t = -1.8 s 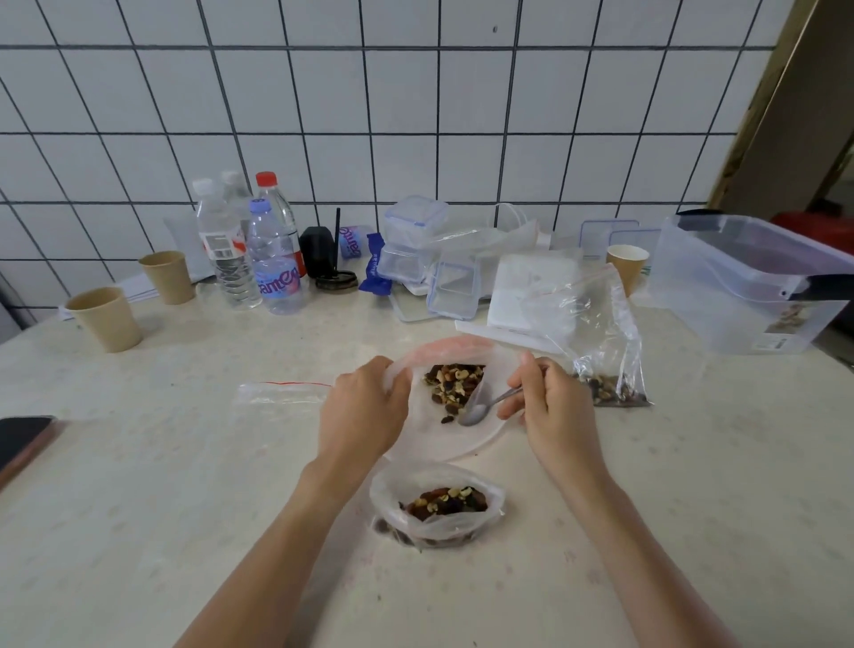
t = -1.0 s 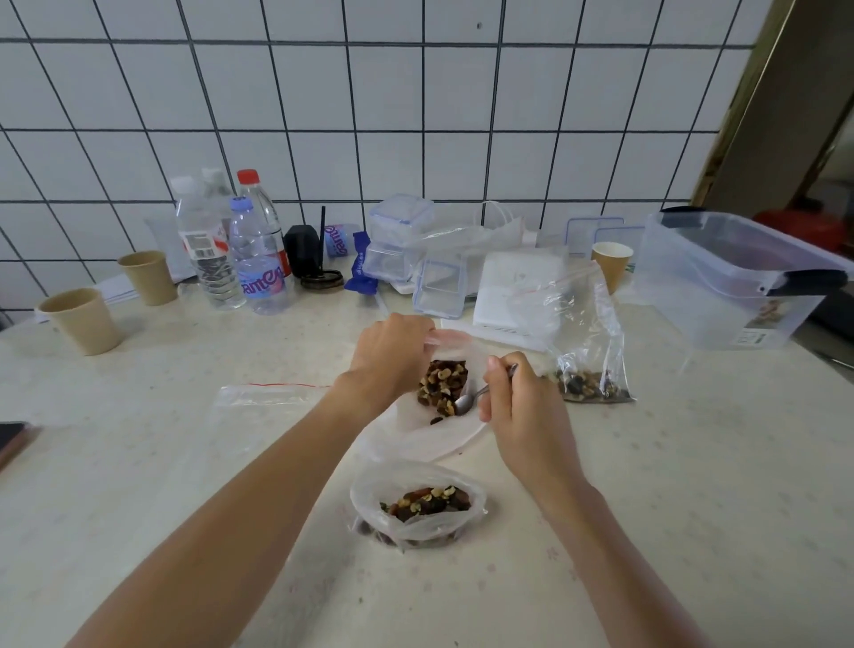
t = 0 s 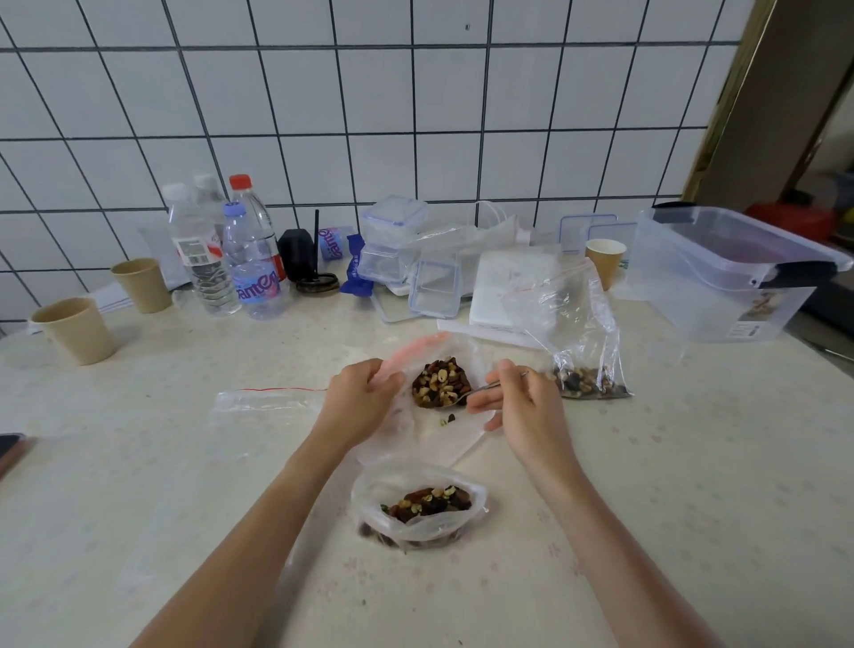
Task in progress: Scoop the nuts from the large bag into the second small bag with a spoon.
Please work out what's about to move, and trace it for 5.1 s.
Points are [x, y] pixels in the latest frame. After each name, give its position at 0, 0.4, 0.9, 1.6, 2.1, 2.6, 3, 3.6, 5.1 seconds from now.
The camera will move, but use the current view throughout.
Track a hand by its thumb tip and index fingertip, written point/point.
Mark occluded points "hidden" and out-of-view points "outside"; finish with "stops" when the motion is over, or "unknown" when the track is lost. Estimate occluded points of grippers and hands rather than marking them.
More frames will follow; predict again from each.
metal spoon: [478, 390] [480, 391] [476, 379] [471, 484] [463, 473] [486, 403] [481, 406] [478, 395] [488, 423]
large white and pink plastic bag of nuts: [434, 395] [430, 395] [426, 396] [426, 396] [426, 396] [426, 396] [432, 397] [429, 398] [417, 402]
left hand: [397, 372]/[382, 396] [381, 367]/[391, 364] [374, 366]/[358, 346] [384, 458]/[379, 484] [374, 451]/[366, 482] [392, 388]/[354, 391] [418, 418]/[395, 389] [397, 386]/[392, 379] [347, 410]/[342, 420]
right hand: [506, 361]/[485, 382] [516, 368]/[492, 383] [521, 364]/[491, 373] [513, 439]/[488, 472] [515, 445]/[485, 464] [520, 364]/[497, 394] [521, 364]/[504, 395] [503, 377]/[485, 389] [548, 392]/[520, 414]

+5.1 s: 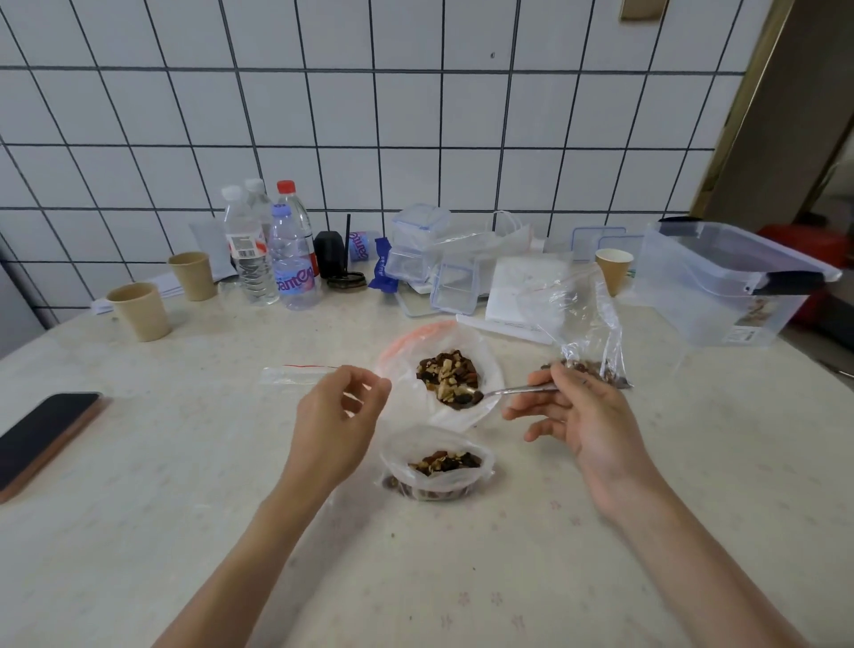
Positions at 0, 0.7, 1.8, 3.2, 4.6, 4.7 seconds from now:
metal spoon: [502, 391] [450, 477] [490, 362] [499, 366] [501, 391] [499, 412]
left hand: [383, 377]/[378, 386] [415, 426]/[416, 436] [456, 339]/[438, 302] [417, 376]/[412, 369] [394, 395]/[398, 416] [408, 409]/[412, 437]
right hand: [554, 367]/[529, 384] [477, 476]/[456, 469] [522, 338]/[505, 361] [516, 352]/[501, 368] [554, 368]/[529, 388] [555, 384]/[531, 404]

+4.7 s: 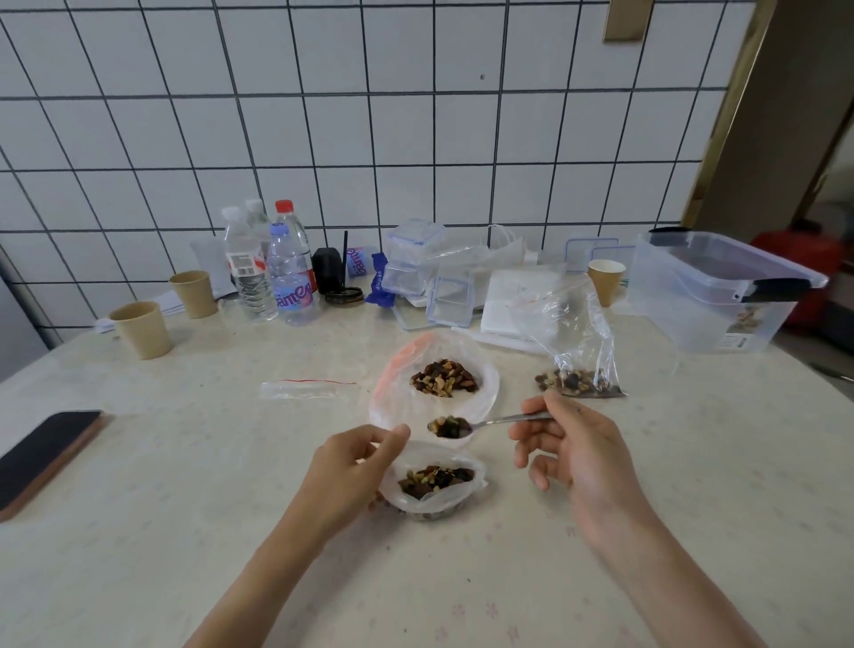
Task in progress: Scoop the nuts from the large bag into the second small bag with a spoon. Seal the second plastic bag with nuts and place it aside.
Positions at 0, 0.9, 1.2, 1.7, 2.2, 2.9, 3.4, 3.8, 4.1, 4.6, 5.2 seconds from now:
metal spoon: [488, 422] [467, 412] [463, 393] [459, 414] [471, 428] [471, 428] hidden hidden hidden hidden hidden
small zip bag with nuts: [432, 481] [429, 479] [427, 482] [432, 478] [425, 484] [427, 467] [429, 467] [442, 457] [442, 441] [415, 467] [444, 457]
left hand: [402, 422]/[406, 449] [395, 425]/[399, 441] [394, 425]/[398, 442] [391, 440]/[404, 436] [395, 464]/[387, 445] [386, 444]/[410, 443] [369, 433]/[363, 440] [413, 406]/[420, 432] [419, 405]/[431, 402] [407, 405]/[406, 418] [423, 383]/[424, 422]
right hand: [546, 394]/[523, 415] [528, 388]/[503, 407] [505, 376]/[485, 390] [514, 417]/[513, 425] [451, 485]/[461, 490] [462, 446]/[455, 453] [489, 438]/[506, 444] [478, 417]/[474, 425] [488, 398]/[477, 400] [469, 444]/[467, 441] [466, 406]/[461, 421]

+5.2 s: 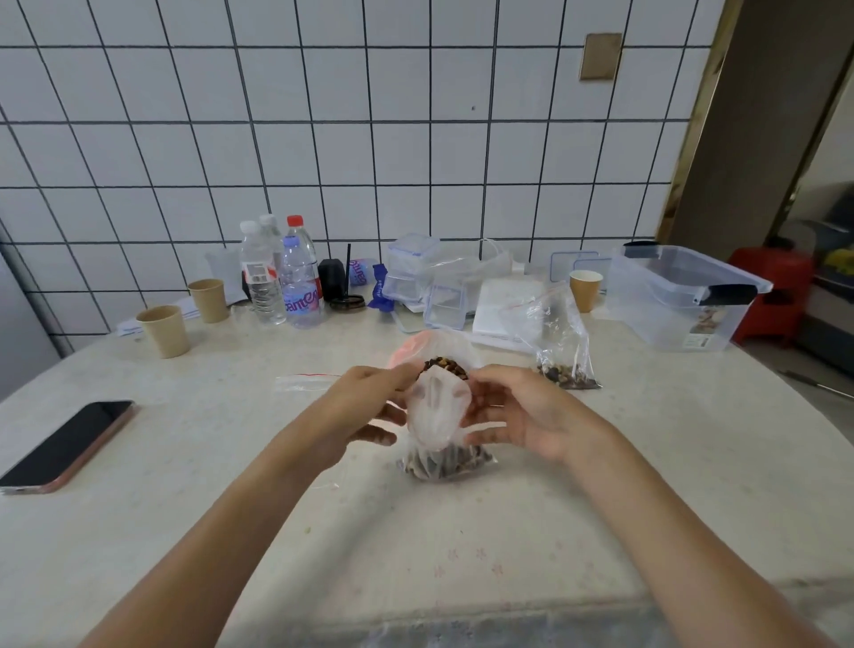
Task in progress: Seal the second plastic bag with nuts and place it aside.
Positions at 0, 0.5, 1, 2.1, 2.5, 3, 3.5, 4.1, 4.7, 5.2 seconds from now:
small zip bag with nuts: [440, 428] [441, 426] [446, 407] [448, 412] [446, 412] [444, 413] [445, 421] [444, 407] [449, 429] [447, 421]
left hand: [423, 365]/[423, 399] [398, 377]/[400, 377] [427, 372]/[435, 379] [414, 354]/[408, 379] [417, 365]/[417, 370] [408, 347]/[401, 339] [410, 390]/[439, 362] [419, 367]/[400, 344] [404, 377]/[405, 362] [403, 376]/[385, 346]
right hand: [458, 383]/[454, 395] [475, 399]/[480, 386] [472, 376]/[463, 383] [469, 354]/[465, 373] [462, 380]/[465, 382] [478, 351]/[488, 341] [460, 396]/[437, 359] [460, 358]/[470, 349] [480, 371]/[498, 362] [486, 359]/[499, 346]

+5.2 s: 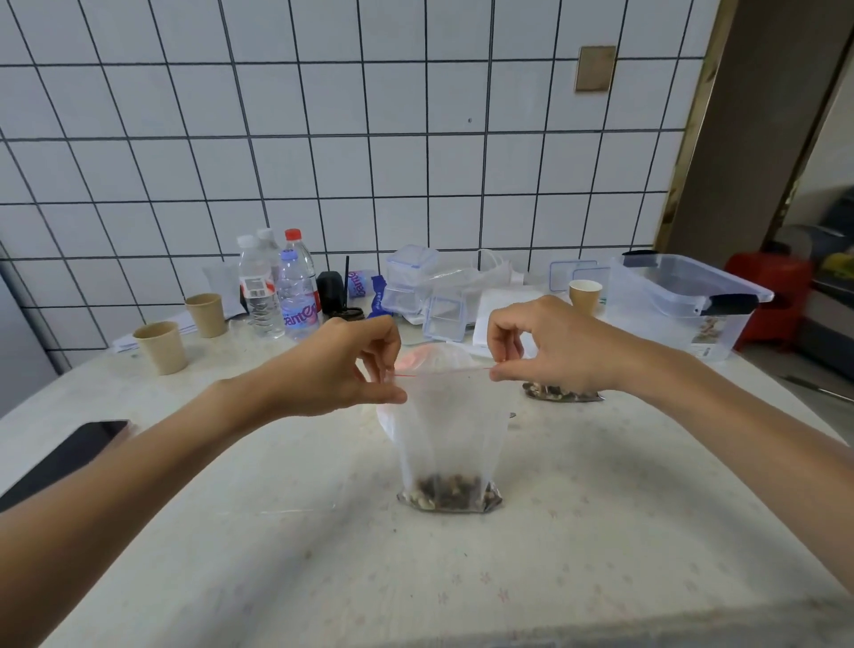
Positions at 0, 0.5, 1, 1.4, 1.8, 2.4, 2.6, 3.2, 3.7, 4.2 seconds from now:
small zip bag with nuts: [450, 440] [449, 441] [492, 417] [595, 352] [569, 367] stops
empty clear zip bag: [287, 457] [287, 457] [287, 457] [287, 457] [287, 457] [287, 457] [287, 457] [322, 416] [419, 368] [429, 402]
left hand: [404, 395]/[386, 364] [419, 451]/[429, 433] [443, 407]/[460, 419] [461, 484]/[468, 477] [462, 484]/[467, 478] [381, 430]/[368, 421] [298, 409]/[268, 405] [298, 385]/[295, 391] [402, 356]/[400, 355] [403, 354]/[411, 370]
right hand: [488, 376]/[501, 364] [479, 437]/[485, 388] [514, 420]/[501, 432] [607, 351]/[596, 362] [582, 353]/[581, 356] [453, 424]/[444, 414] [402, 492]/[392, 487] [405, 488]/[399, 480] [450, 320]/[457, 326] [455, 372]/[448, 367]

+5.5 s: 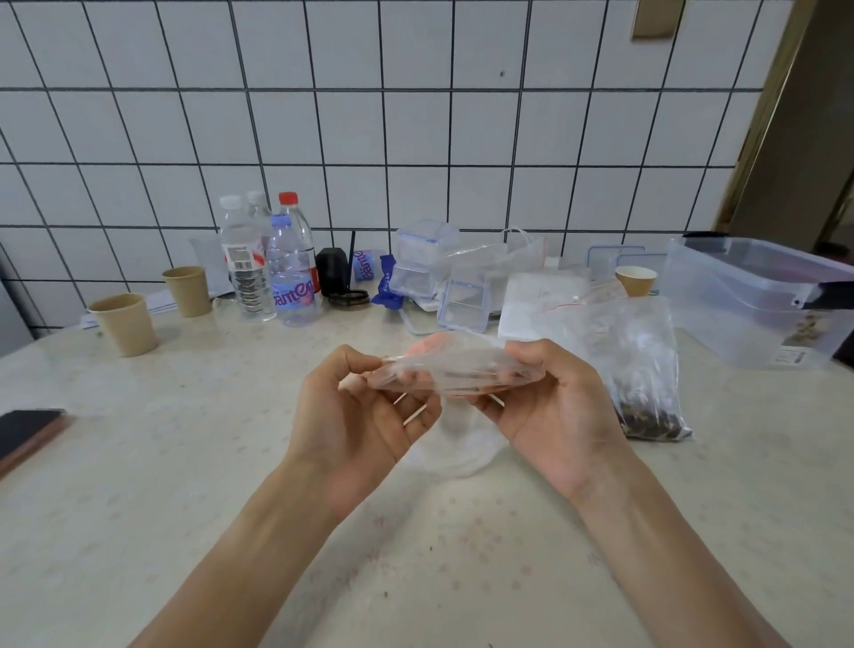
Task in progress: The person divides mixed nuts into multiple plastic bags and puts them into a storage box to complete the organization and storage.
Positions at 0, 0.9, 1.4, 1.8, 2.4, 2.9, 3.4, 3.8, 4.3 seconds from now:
empty clear zip bag: [454, 371] [450, 354] [455, 368] [452, 368] [444, 364] [459, 366] [445, 373] [453, 379] [448, 393]
left hand: [392, 367]/[403, 373] [396, 354]/[411, 353] [413, 352]/[429, 364] [440, 386]/[418, 384] [412, 376]/[408, 372] [418, 352]/[426, 368] [439, 396]/[418, 378] [389, 391]/[392, 387] [434, 402]/[434, 351]
right hand: [501, 348]/[476, 350] [496, 368]/[491, 359] [504, 346]/[487, 348] [467, 387]/[480, 378] [493, 375]/[493, 363] [505, 342]/[514, 363] [458, 393]/[462, 376] [497, 382]/[511, 390] [505, 377]/[464, 372]

